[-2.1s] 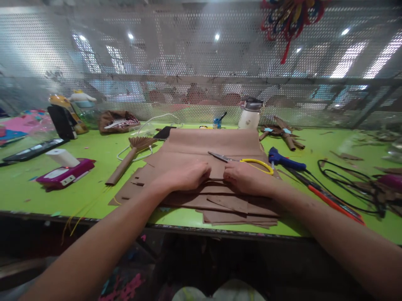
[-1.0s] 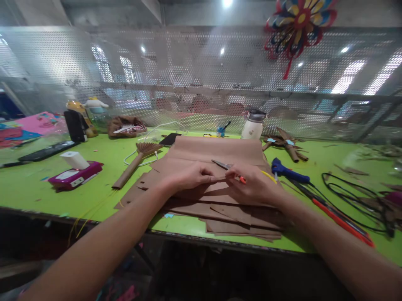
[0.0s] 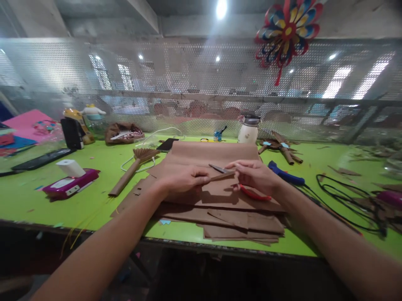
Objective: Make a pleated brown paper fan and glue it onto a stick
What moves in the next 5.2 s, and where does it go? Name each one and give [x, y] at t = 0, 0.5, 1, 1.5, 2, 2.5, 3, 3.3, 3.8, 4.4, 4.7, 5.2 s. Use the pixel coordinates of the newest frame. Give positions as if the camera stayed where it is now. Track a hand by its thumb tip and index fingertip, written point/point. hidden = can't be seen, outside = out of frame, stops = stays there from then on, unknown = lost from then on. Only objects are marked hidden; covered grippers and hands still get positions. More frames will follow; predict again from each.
pleated brown paper strip: [221, 176] [226, 180] [219, 190] [216, 192] [217, 192] [219, 189] [218, 185] [219, 185] [220, 182] [230, 179] [230, 180] [220, 182]
left hand: [212, 182]/[204, 191] [221, 186]/[223, 194] [219, 191]/[216, 196] [214, 193]/[213, 194] [207, 191]/[207, 196] [210, 191]/[210, 196] [220, 186]/[210, 196] [221, 187]/[215, 195] [213, 186]/[207, 190] [217, 183]/[214, 192] [223, 196]/[227, 199] [219, 179]/[221, 182]
right hand: [236, 170]/[227, 171] [229, 181]/[226, 186] [223, 192]/[224, 196] [222, 192]/[219, 195] [230, 194]/[233, 198] [231, 193]/[234, 195] [228, 188]/[225, 187] [225, 185]/[224, 188] [228, 181]/[232, 187] [235, 187]/[224, 175] [230, 187]/[223, 189] [224, 189]/[228, 197]

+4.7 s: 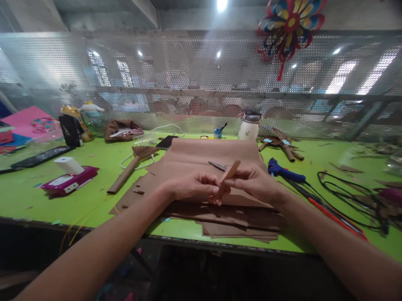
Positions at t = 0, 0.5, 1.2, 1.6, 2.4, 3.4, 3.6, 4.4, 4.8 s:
pleated brown paper strip: [229, 177] [219, 179] [216, 188] [217, 188] [215, 188] [220, 183] [219, 183] [221, 178] [224, 169]
left hand: [222, 193]/[225, 197] [218, 176]/[220, 179] [216, 189]/[213, 193] [213, 187]/[213, 191] [204, 189]/[200, 191] [219, 187]/[207, 194] [218, 186]/[208, 194] [215, 183]/[211, 189] [216, 176]/[211, 185]
right hand: [229, 184]/[222, 187] [223, 186]/[227, 194] [221, 189]/[222, 193] [224, 190]/[226, 194] [235, 202]/[234, 200] [230, 185]/[228, 187] [229, 184]/[222, 178] [228, 172]/[233, 179] [236, 171]/[229, 167]

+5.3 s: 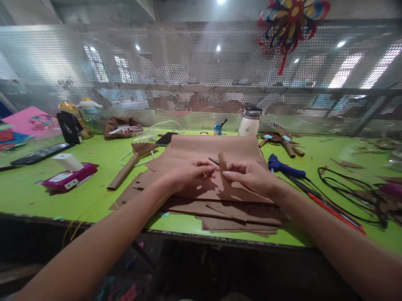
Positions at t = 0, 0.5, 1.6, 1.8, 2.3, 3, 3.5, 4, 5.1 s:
pleated brown paper strip: [224, 170] [218, 185] [216, 188] [216, 188] [216, 186] [218, 178] [220, 176] [222, 178] [222, 173]
left hand: [216, 169]/[218, 175] [218, 187]/[215, 190] [202, 188]/[205, 190] [201, 187]/[205, 189] [201, 187]/[206, 189] [217, 181]/[216, 185] [217, 181]/[215, 186] [222, 181]/[221, 187] [223, 178]/[220, 184]
right hand: [226, 176]/[224, 182] [220, 188]/[223, 194] [228, 188]/[227, 193] [231, 189]/[229, 193] [231, 190]/[233, 193] [224, 178]/[219, 171] [226, 173]/[230, 180] [224, 174]/[226, 178] [220, 170]/[224, 175]

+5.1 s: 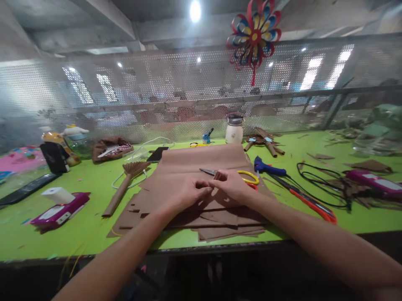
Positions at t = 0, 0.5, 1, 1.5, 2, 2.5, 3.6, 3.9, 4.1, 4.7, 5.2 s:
pleated brown paper strip: [212, 184] [216, 194] [216, 192] [216, 196] [204, 179] [181, 162] [173, 157] [172, 156] [171, 156] [174, 158] [175, 158]
scissors with red and yellow handles: [234, 176] [234, 176] [234, 176] [234, 176] [234, 176] [225, 181] [215, 179] [215, 178] [215, 178] [215, 181] [213, 180]
left hand: [214, 189]/[212, 195] [218, 197]/[213, 198] [217, 203]/[217, 195] [217, 195]/[214, 195] [204, 177]/[202, 176] [182, 164]/[181, 164] [177, 162]/[176, 158] [176, 161]/[176, 158] [176, 162]/[176, 158] [175, 161]/[174, 158] [181, 165]/[180, 162]
right hand: [210, 182]/[215, 186] [215, 174]/[218, 180] [214, 174]/[217, 180] [212, 176]/[216, 181] [226, 168]/[226, 170] [239, 187]/[227, 178] [214, 189]/[212, 177] [214, 189]/[213, 176] [214, 188]/[213, 175] [214, 190]/[211, 177] [210, 190]/[209, 179]

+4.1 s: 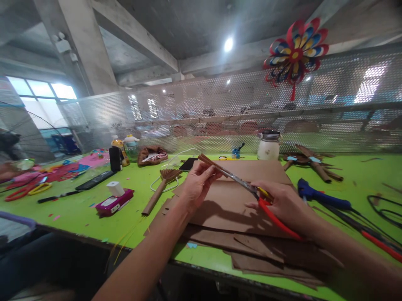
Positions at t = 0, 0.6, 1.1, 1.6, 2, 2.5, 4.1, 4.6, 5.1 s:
pleated brown paper strip: [210, 163] [212, 165] [214, 166] [215, 167] [217, 170] [222, 173] [227, 178] [219, 178] [228, 182]
left hand: [214, 169]/[214, 166] [213, 169]/[212, 166] [219, 173]/[218, 170] [219, 172]/[219, 170] [215, 168]/[214, 167] [216, 169]/[216, 169] [220, 172]/[222, 172] [217, 172]/[216, 174] [229, 188]/[232, 183]
right hand: [252, 204]/[250, 190] [252, 205]/[248, 191] [248, 204]/[246, 192] [249, 206]/[247, 194] [251, 206]/[248, 194] [248, 205]/[245, 194] [247, 206]/[243, 199] unknown

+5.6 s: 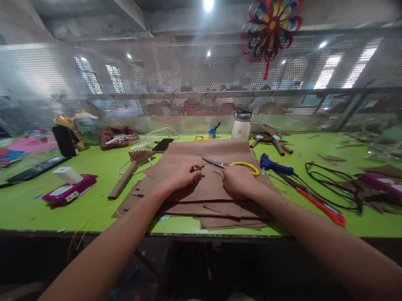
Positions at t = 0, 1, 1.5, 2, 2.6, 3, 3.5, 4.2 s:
pleated brown paper strip: [197, 168] [197, 163] [197, 165] [199, 167] [178, 154] stops
small brown paper rectangle: [222, 210] [222, 210] [222, 210] [221, 212] [204, 155] [209, 169] stops
left hand: [204, 172]/[203, 176] [201, 165]/[204, 168] [205, 170]/[201, 175] [205, 174]/[204, 176] [187, 152]/[193, 158] [196, 158]/[196, 164] stops
right hand: [226, 179]/[229, 180] [325, 225]/[332, 231] [244, 211]/[243, 214] [238, 213]/[235, 217] [217, 149]/[221, 155] [219, 162]/[223, 166] [220, 162]/[225, 164] [221, 159]/[229, 167]

